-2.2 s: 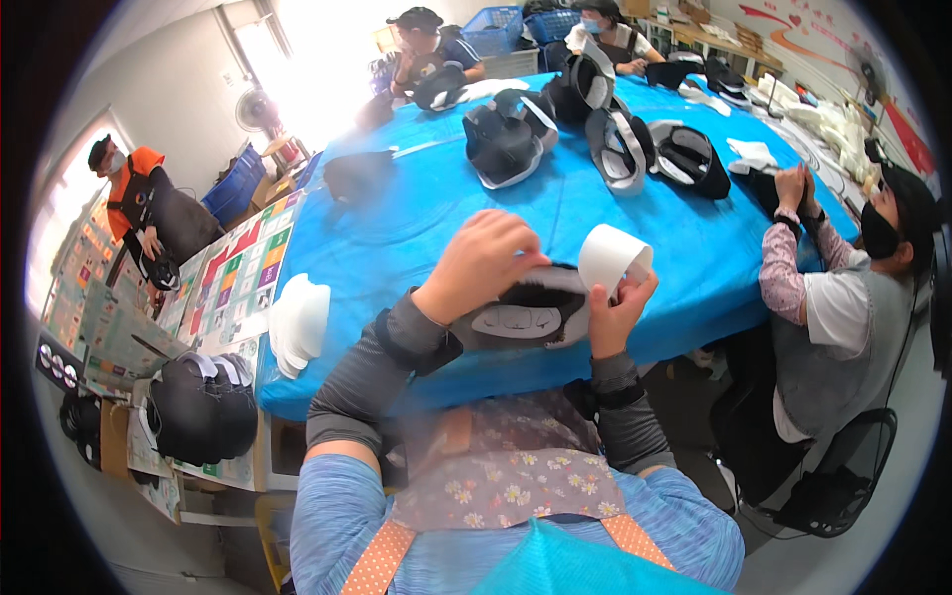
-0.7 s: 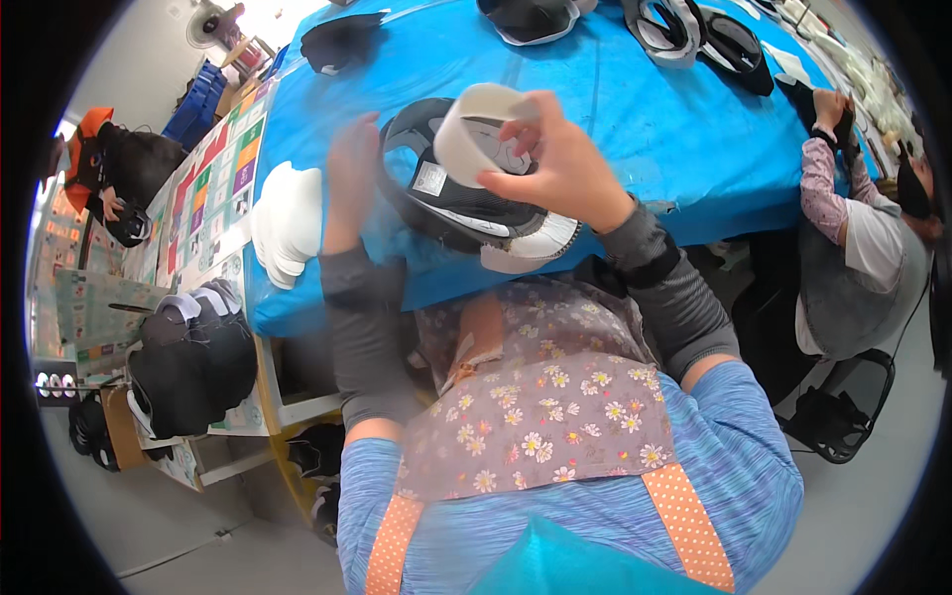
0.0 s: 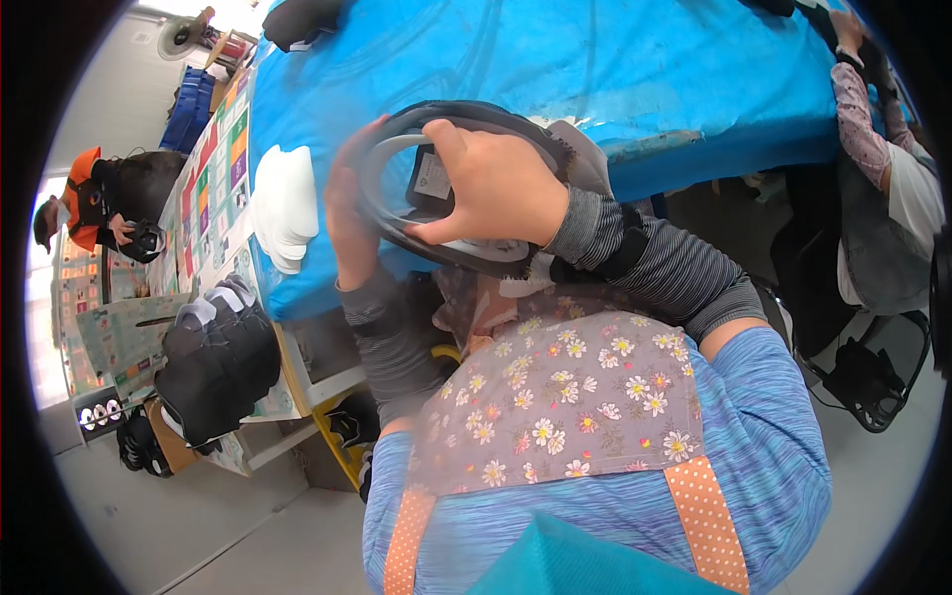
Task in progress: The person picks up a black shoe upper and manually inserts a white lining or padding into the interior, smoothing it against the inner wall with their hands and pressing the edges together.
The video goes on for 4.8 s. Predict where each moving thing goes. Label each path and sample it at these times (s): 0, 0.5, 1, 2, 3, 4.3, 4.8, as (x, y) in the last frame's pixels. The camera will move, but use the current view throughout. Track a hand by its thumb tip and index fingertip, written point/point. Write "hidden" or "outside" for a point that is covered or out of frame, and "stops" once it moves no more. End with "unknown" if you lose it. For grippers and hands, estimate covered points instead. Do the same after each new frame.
black shoe upper: (476, 190) (478, 193) (475, 191) (483, 189) (485, 189) (478, 167) (489, 166)
left hand: (342, 165)/(372, 122) (339, 167)/(372, 123) (338, 166)/(373, 123) (366, 175)/(367, 124) (380, 136)/(362, 137) (355, 136)/(370, 108) (369, 135)/(386, 103)
right hand: (420, 228)/(435, 140) (410, 228)/(432, 141) (405, 230)/(431, 148) (410, 224)/(431, 138) (406, 225)/(435, 133) (421, 208)/(404, 182) (416, 191)/(403, 169)

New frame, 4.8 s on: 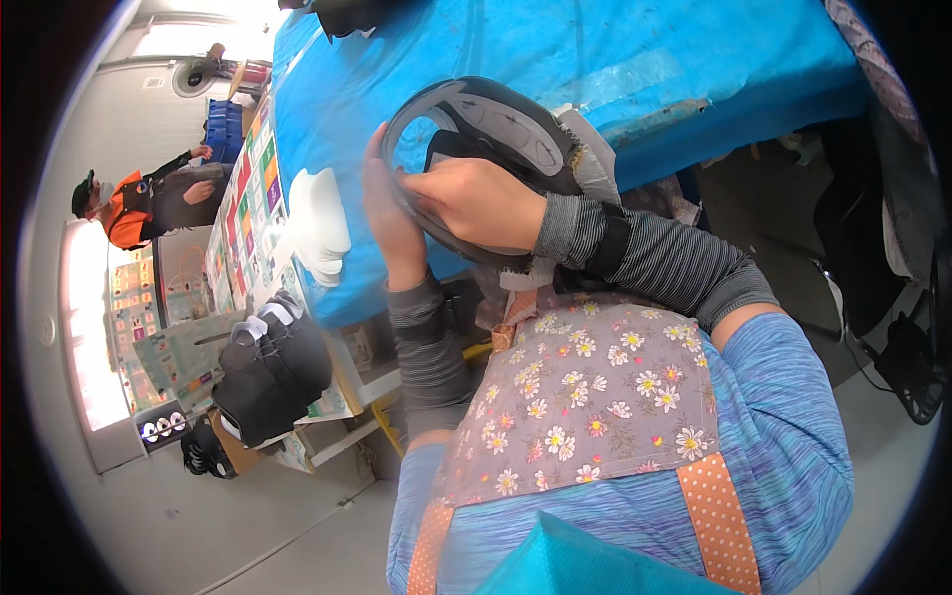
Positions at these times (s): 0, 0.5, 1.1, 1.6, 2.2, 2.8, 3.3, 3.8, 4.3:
black shoe upper: (491, 171) (500, 169) (508, 191) (506, 139) (540, 75) (524, 55) (526, 65) (533, 61) (539, 51)
left hand: (369, 163)/(382, 126) (371, 170)/(380, 131) (383, 153)/(393, 120) (403, 89)/(405, 67) (494, 35)/(481, 2) (484, 25)/outside (483, 32)/(473, 9) (491, 21)/(479, 7) (498, 5)/outside
right hand: (422, 207)/(406, 188) (431, 210)/(422, 202) (446, 95)/(434, 84) (493, 35)/(500, 33) outside outside outside outside outside

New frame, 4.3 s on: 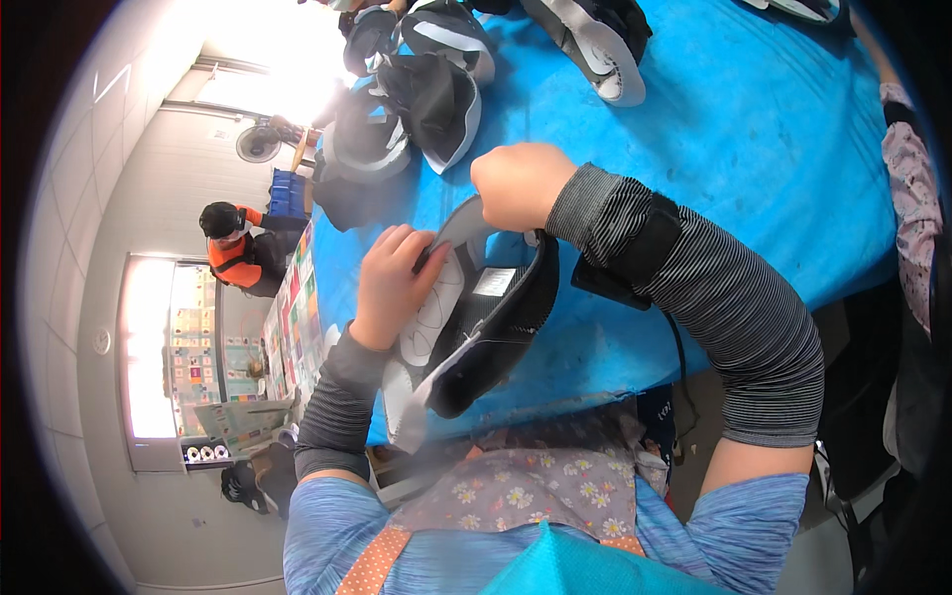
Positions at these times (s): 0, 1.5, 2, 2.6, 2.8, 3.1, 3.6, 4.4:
black shoe upper: (473, 312) (471, 326) (474, 327) (488, 385) (472, 405) (453, 425) (451, 439) (456, 438)
left hand: (442, 251)/(432, 240) (463, 211)/(460, 198) (467, 215)/(465, 203) (432, 299)/(425, 296) (414, 338)/(408, 337) (382, 378)/(379, 378) (390, 399)/(387, 393) (394, 395)/(390, 387)
right hand: (495, 204)/(497, 196) (497, 210)/(498, 198) (496, 215)/(496, 202) (473, 276)/(475, 265) (447, 306)/(449, 295) (406, 346)/(403, 335) (400, 374)/(398, 369) (419, 367)/(424, 357)

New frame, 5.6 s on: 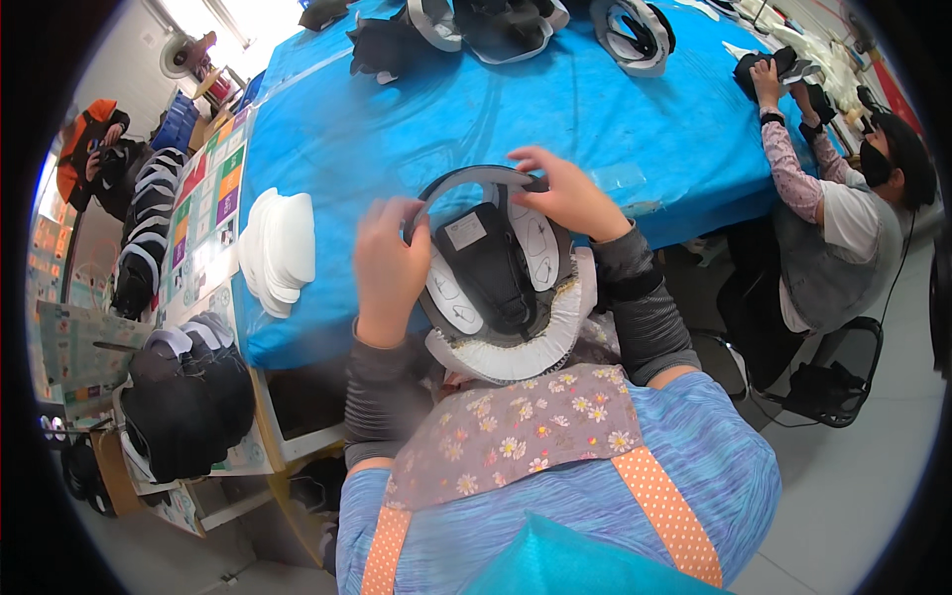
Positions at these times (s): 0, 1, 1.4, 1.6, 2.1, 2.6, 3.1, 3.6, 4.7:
black shoe upper: (498, 275) (436, 279) (430, 290) (429, 293) (430, 288) (434, 297) (427, 295) (430, 299) (445, 292)
left hand: (419, 215)/(417, 200) (391, 230)/(415, 209) (382, 229)/(400, 207) (383, 227)/(396, 204) (397, 202)/(392, 190) (392, 199)/(383, 192) (399, 206)/(395, 192) (390, 211)/(382, 206) (391, 213)/(380, 210)
right hand: (514, 197)/(508, 166) (463, 198)/(432, 187) (458, 222)/(431, 189) (450, 218)/(432, 190) (440, 195)/(433, 182) (439, 197)/(435, 187) (432, 195)/(433, 187) (429, 202)/(433, 202) (469, 196)/(469, 198)

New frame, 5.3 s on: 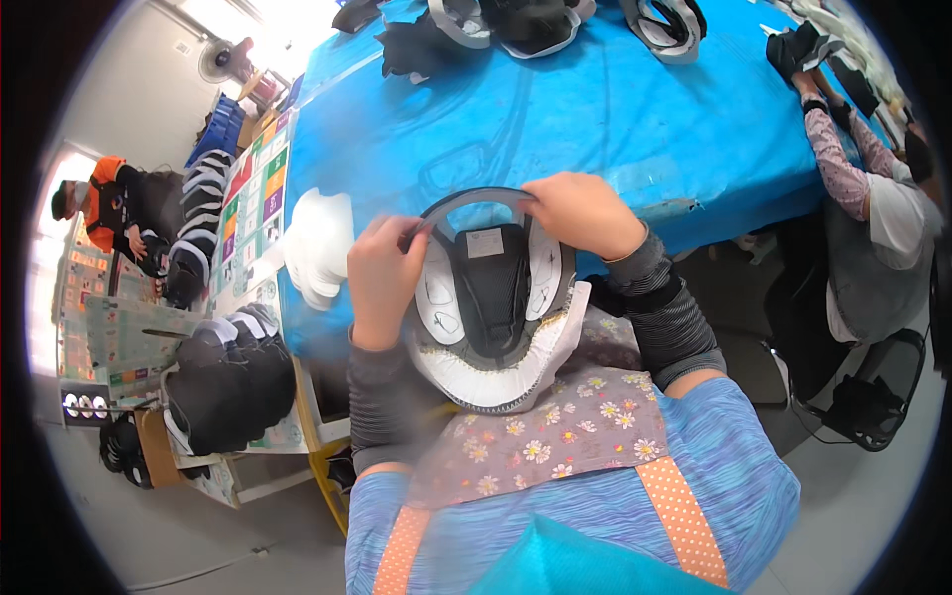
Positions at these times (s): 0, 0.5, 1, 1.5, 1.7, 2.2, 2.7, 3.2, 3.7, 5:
black shoe upper: (491, 297) (499, 294) (497, 293) (495, 285) (467, 263) (410, 246) (427, 283) (408, 247) (482, 268) (341, 292)
left hand: (423, 227)/(416, 226) (430, 232)/(423, 227) (439, 244)/(422, 217) (430, 220)/(421, 234) (408, 202)/(408, 231) (341, 216)/(350, 216) (373, 243)/(370, 225) (333, 246)/(319, 236) (414, 234)/(402, 214) (329, 306)/(294, 292)
right hand: (523, 203)/(529, 201) (539, 204)/(549, 206) (541, 209)/(543, 192) (520, 199)/(535, 197) (468, 201)/(482, 204) (444, 193)/(452, 173) (474, 207)/(438, 212) (470, 198)/(468, 156) (487, 205)/(475, 182) (410, 253)/(380, 202)

